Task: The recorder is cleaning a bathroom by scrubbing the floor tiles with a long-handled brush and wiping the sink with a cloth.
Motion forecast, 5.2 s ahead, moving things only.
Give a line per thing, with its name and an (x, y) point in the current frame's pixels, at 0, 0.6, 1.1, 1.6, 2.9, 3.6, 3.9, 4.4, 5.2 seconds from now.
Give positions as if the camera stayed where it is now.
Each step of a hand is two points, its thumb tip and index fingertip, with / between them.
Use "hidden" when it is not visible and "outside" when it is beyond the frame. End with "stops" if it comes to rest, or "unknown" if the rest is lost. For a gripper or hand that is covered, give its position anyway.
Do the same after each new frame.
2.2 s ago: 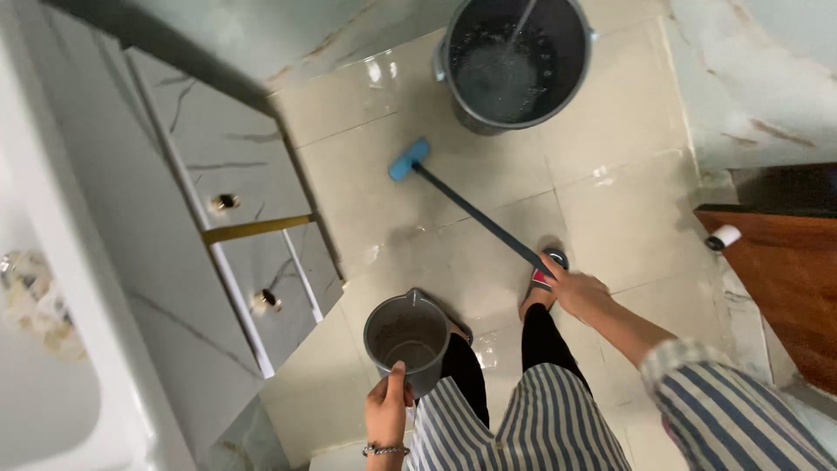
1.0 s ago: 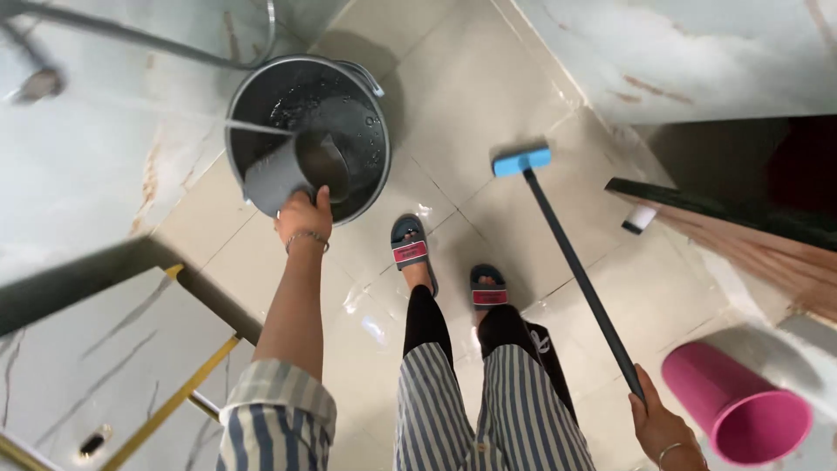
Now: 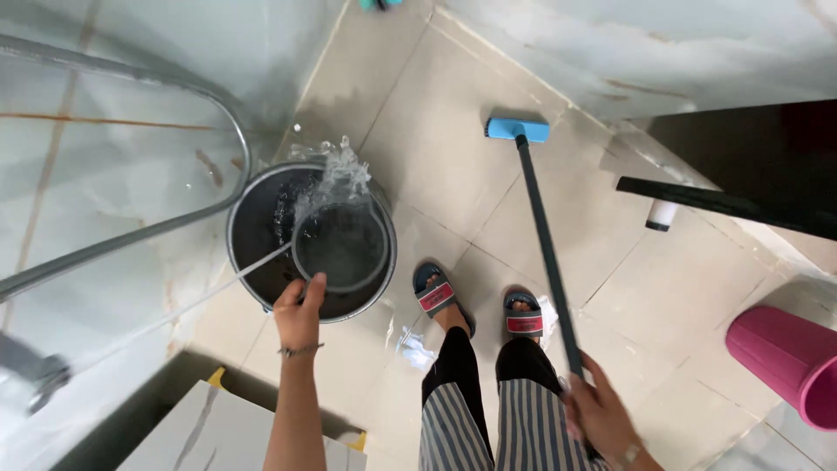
grey plastic water mug: (340, 246) (289, 324) (289, 271) (339, 153) (367, 122) (310, 216) (324, 224) (327, 240) (325, 167)
long-handled floor brush with blue head: (549, 262) (465, 167) (475, 170) (454, 255) (541, 252) (557, 254) (565, 257) (556, 253) (543, 260)
left hand: (320, 277)/(313, 304) (250, 360)/(206, 387) (245, 292)/(205, 338) (353, 100)/(319, 109) (280, 91)/(310, 119) (352, 240)/(341, 247) (361, 255)/(342, 250) (329, 269)/(341, 277) (330, 107)/(310, 138)
right hand: (568, 375)/(575, 357) (425, 182)/(416, 192) (392, 226)/(396, 240) (471, 329)/(475, 306) (628, 338)/(635, 333) (683, 362)/(689, 356) (692, 365)/(703, 362) (665, 348)/(678, 337) (633, 361)/(632, 342)

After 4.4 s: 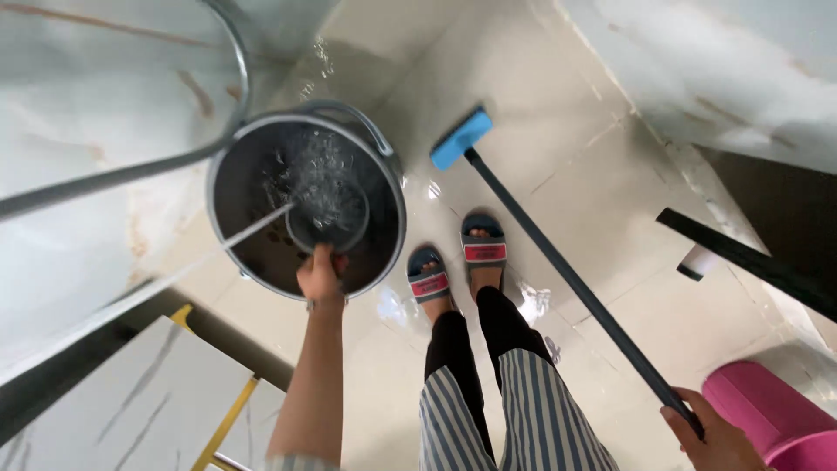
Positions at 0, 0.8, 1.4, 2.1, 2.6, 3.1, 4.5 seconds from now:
grey plastic water mug: (327, 212) (346, 146) (430, 107) (304, 212) (333, 184) (305, 218) (770, 460)
long-handled floor brush with blue head: (572, 277) (564, 293) (563, 224) (576, 260) (522, 421) (504, 406) (556, 458)
left hand: (324, 246)/(335, 257) (369, 70)/(333, 103) (513, 134)/(445, 133) (341, 226)/(308, 222) (338, 193)/(323, 204) (279, 254)/(287, 254) outside/(789, 443)
right hand: (664, 411)/(677, 400) (635, 429)/(636, 404) (657, 365)/(634, 310) (565, 392)/(585, 361) outside outside outside

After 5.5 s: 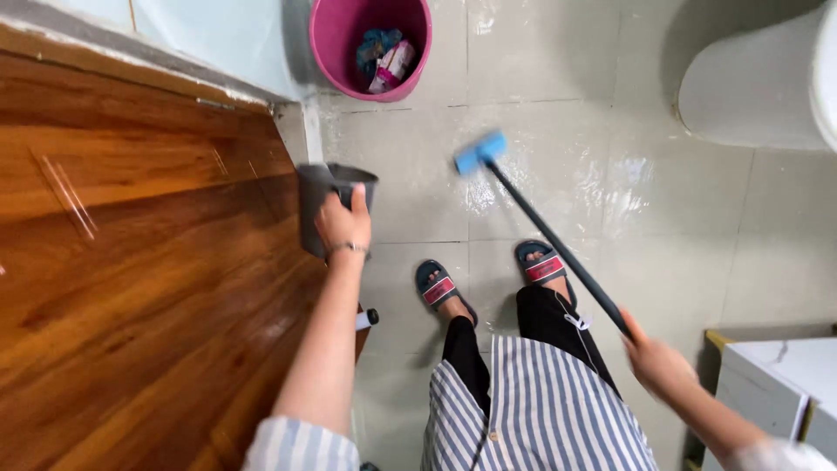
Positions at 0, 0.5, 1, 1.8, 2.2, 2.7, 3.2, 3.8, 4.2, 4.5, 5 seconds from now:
grey plastic water mug: (335, 205) (374, 237) (409, 205) (414, 190) (423, 194) (460, 171) (506, 129) (499, 130) (542, 164) (608, 190) (688, 230)
long-handled floor brush with blue head: (555, 243) (609, 288) (527, 80) (469, 70) (558, 64) (677, 68) (618, 303) (522, 364) (698, 298) (517, 377) (754, 359)
pink plastic waste bin: (370, 43) (370, 43) (370, 43) outside outside stops
left hand: (362, 186)/(345, 203) (369, 234)/(375, 245) (399, 204)/(404, 214) (407, 194)/(413, 206) (414, 196)/(417, 208) (453, 174)/(453, 185) (502, 138)/(492, 147) (493, 136)/(481, 146) (540, 163)/(526, 170) (603, 185)/(587, 191) (684, 228)/(666, 229)
right hand: (625, 339)/(625, 307) (667, 403)/(675, 372) (585, 174)/(590, 146) (545, 151)/(531, 124) (641, 158)/(635, 131) (684, 176)/(694, 155) (608, 404)/(626, 386) (466, 439)/(484, 435) (627, 346)/(633, 352) (450, 440)/(455, 444) (688, 377)/(676, 384)

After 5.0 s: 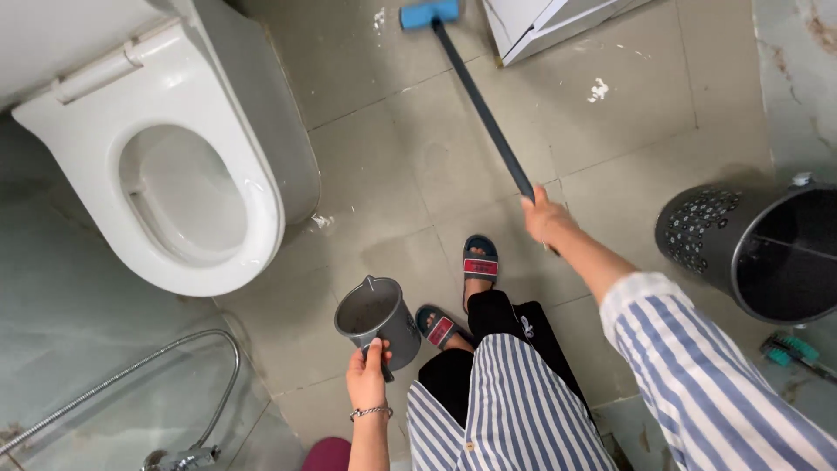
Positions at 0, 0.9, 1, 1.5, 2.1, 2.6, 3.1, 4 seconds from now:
grey plastic water mug: (378, 321) (347, 259) (342, 263) (403, 236) (585, 279) (678, 354) (718, 375) (778, 282)
long-handled floor brush with blue head: (487, 118) (571, 379) (579, 376) (658, 323) outside outside outside outside
left hand: (376, 342)/(383, 345) (336, 274)/(339, 283) (333, 276)/(334, 285) (389, 248)/(386, 255) (571, 286)/(555, 289) (669, 365)/(652, 365) (711, 399)/(690, 400) (821, 376)/(829, 341)
right hand: (524, 201)/(541, 186) outside outside (558, 390)/(564, 392) outside outside outside (774, 319)/(730, 308)

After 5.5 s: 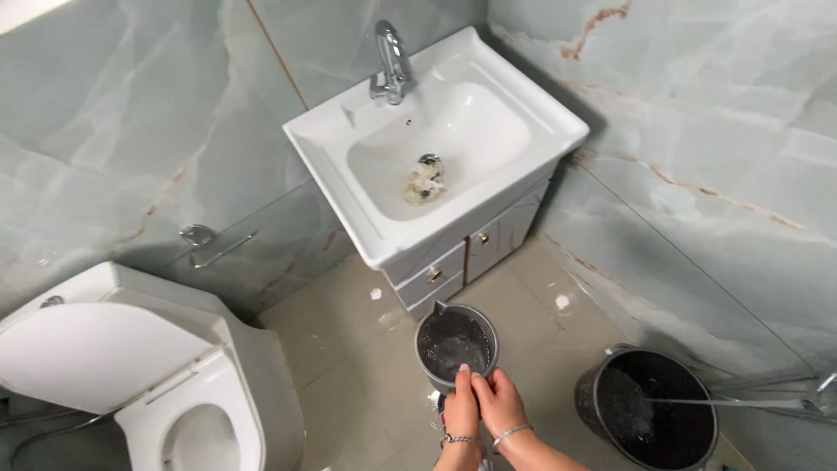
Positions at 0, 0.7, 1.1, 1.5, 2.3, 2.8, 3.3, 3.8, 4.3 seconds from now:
grey plastic water mug: (456, 345) (323, 225) (333, 181) (308, 156) (301, 132) (309, 127) (325, 125) (358, 107) (401, 94)
crumpled off-white cleaning cloth: (424, 184) (424, 184) (421, 184) (335, 145) (332, 135) (372, 118) (362, 132) (443, 107) (440, 84)
left hand: (462, 367)/(481, 388) (301, 231)/(311, 252) (314, 191)/(323, 207) (290, 162)/(301, 177) (279, 128)/(289, 146) (289, 123)/(296, 140) (307, 121)/(313, 139) (349, 107)/(341, 124) (392, 99)/(383, 111)
right hand: (478, 375)/(480, 389) (407, 202)/(413, 204) (414, 201)/(412, 184) (338, 167)/(321, 155) (329, 156)/(316, 133) (360, 125)/(367, 119) (354, 148)/(355, 134) (436, 113)/(439, 104) (429, 94)/(429, 82)

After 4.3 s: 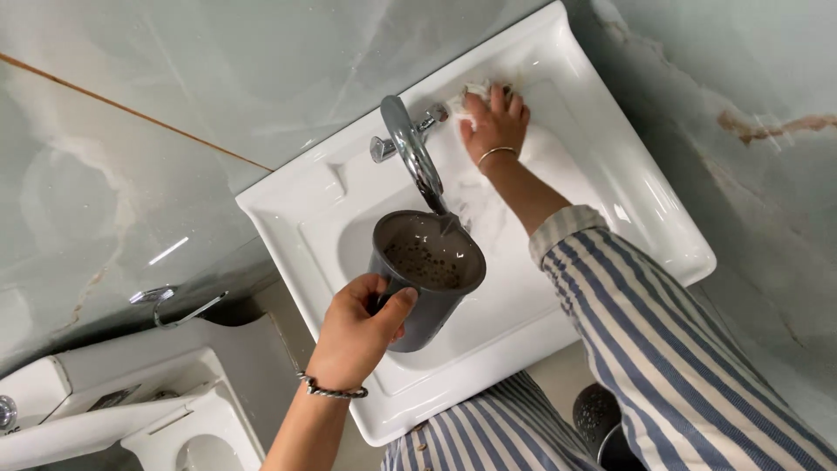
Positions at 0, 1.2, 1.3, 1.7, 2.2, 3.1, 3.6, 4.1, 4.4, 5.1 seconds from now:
grey plastic water mug: (425, 272) (426, 272) (422, 276) (421, 275) (450, 317) (283, 457) (236, 443) (239, 342) (207, 328) (171, 151)
crumpled off-white cleaning cloth: (481, 103) (598, 133) (570, 87) (583, 110) (640, 220) (456, 356) (310, 270) (313, 225) (356, 144) (372, 89)
left hand: (411, 293)/(395, 310) (428, 297)/(427, 307) (427, 303)/(426, 311) (419, 311)/(415, 321) (444, 351)/(420, 356) outside (264, 464)/(232, 466) (248, 355)/(224, 374) (209, 353)/(178, 374) (320, 217)/(273, 180)
right hand: (463, 124)/(465, 100) (569, 168)/(579, 132) (543, 116)/(558, 78) (563, 149)/(568, 114) (616, 248)/(628, 217) (452, 363)/(445, 329) (307, 287)/(301, 254) (309, 247)/(307, 227) (372, 194)/(338, 158) (385, 126)/(394, 102)

